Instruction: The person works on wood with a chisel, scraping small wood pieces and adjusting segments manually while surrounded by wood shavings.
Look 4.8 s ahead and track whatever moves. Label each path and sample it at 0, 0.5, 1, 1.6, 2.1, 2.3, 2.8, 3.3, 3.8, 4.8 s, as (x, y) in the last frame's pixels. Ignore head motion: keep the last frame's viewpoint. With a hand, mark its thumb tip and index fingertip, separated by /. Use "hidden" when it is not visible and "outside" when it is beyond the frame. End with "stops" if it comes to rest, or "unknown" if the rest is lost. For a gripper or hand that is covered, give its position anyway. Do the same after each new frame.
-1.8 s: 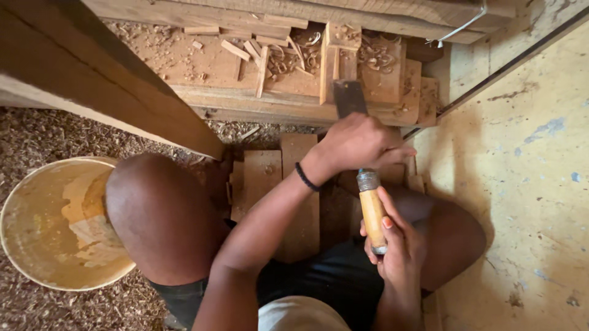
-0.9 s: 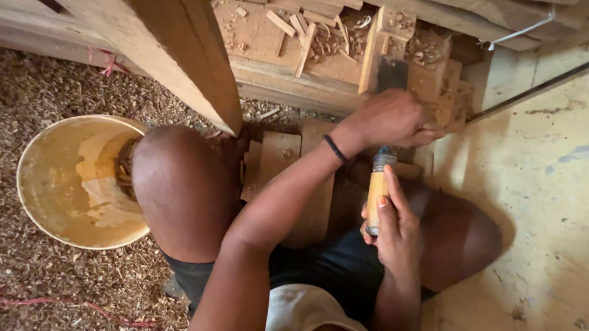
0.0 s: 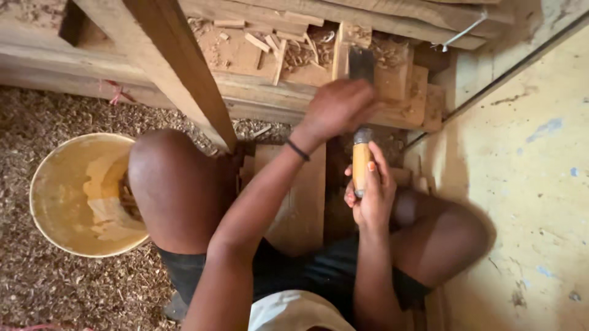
wide chisel with wooden handle: (363, 123) (385, 133) (380, 135) (405, 158) (373, 161) (367, 157) (361, 152) (357, 140) (356, 129) (377, 141)
thin wood strip: (349, 59) (348, 58) (348, 62) (350, 62) (350, 62) (350, 62) (350, 62) (350, 62) (354, 68) (362, 79)
left hand: (380, 103)/(373, 92) (353, 86)/(345, 64) (347, 86)/(336, 65) (361, 82)/(337, 40) (414, 161)/(402, 151) (409, 159)/(387, 148) (404, 143)/(380, 140) (397, 130)/(385, 127) (397, 116)/(390, 110) (350, 82)/(345, 77)
right hand: (371, 164)/(371, 144) (371, 173)/(388, 155) (377, 175)/(375, 165) (417, 208)/(414, 180) (394, 207)/(387, 179) (388, 202)/(380, 176) (376, 199)/(373, 172) (368, 181)/(367, 157) (361, 167)/(364, 143) (368, 180)/(380, 159)

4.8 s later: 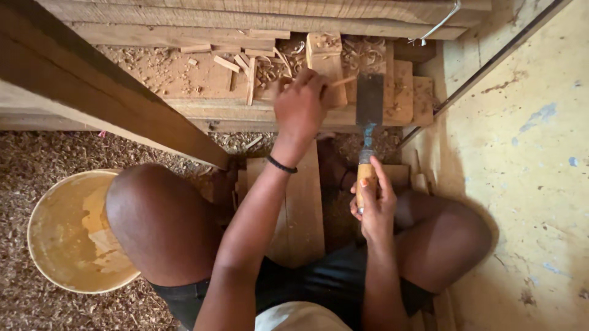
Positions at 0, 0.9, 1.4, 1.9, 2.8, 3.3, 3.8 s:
long narrow wood strip: (251, 81) (251, 81) (251, 81) (251, 81) (254, 64) (264, 64) (264, 64)
right hand: (363, 182)/(372, 159) (356, 179)/(369, 154) (349, 183)/(367, 157) (345, 187)/(365, 159) (348, 186)/(368, 158) (347, 186)/(367, 158) (342, 186)/(361, 156)

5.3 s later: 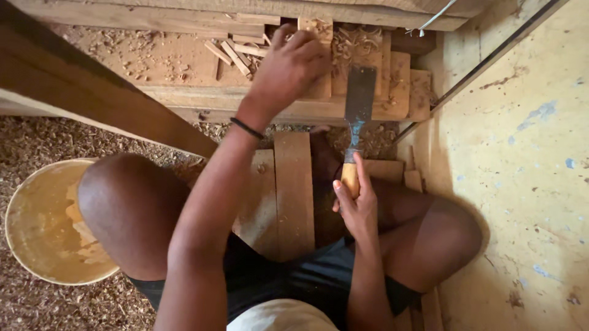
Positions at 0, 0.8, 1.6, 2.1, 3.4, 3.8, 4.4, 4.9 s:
wide chisel with wooden handle: (354, 139) (356, 140) (358, 140) (359, 140) (358, 141) (359, 139) (369, 168) (362, 165)
short flat wood strip: hidden (315, 66) (321, 58) stops
left hand: (320, 70)/(328, 63) (319, 79)/(310, 59) (322, 83)/(321, 75) (328, 74)/(325, 66) (330, 77)/(315, 47) (332, 81)/(313, 38) (383, 132)/(377, 68) (405, 168)/(377, 157)
right hand: (336, 183)/(356, 154) (341, 184)/(365, 157) (341, 184)/(366, 157) (341, 183)/(367, 156) (341, 184)/(364, 157) (352, 186)/(356, 166) (384, 217)/(384, 192) (388, 218)/(381, 191)

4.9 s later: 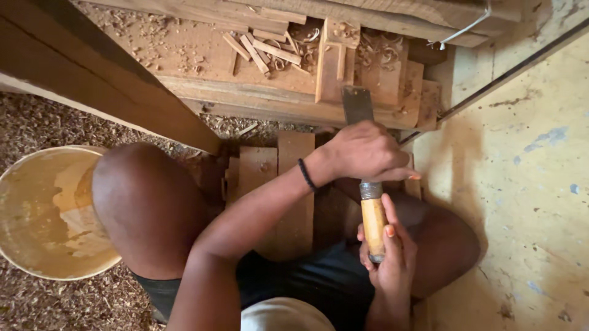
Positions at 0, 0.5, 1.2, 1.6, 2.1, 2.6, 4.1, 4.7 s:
wide chisel with wooden handle: (368, 171) (368, 167) (357, 167) (358, 163) (350, 158) (354, 151) (375, 165) (370, 162)
left hand: (413, 179)/(385, 165) (412, 171)/(382, 162) (404, 162)/(383, 156) (406, 150)/(379, 150) (398, 150)/(375, 147) (399, 137)/(384, 135) (431, 170)/(400, 162) (427, 159)/(395, 153)
right hand: (392, 226)/(383, 198) (393, 221)/(384, 194) (376, 221)/(370, 193) (370, 216)/(370, 189) (355, 210)/(358, 183) (356, 201)/(360, 174) (400, 217)/(393, 188) (391, 214)/(386, 185)

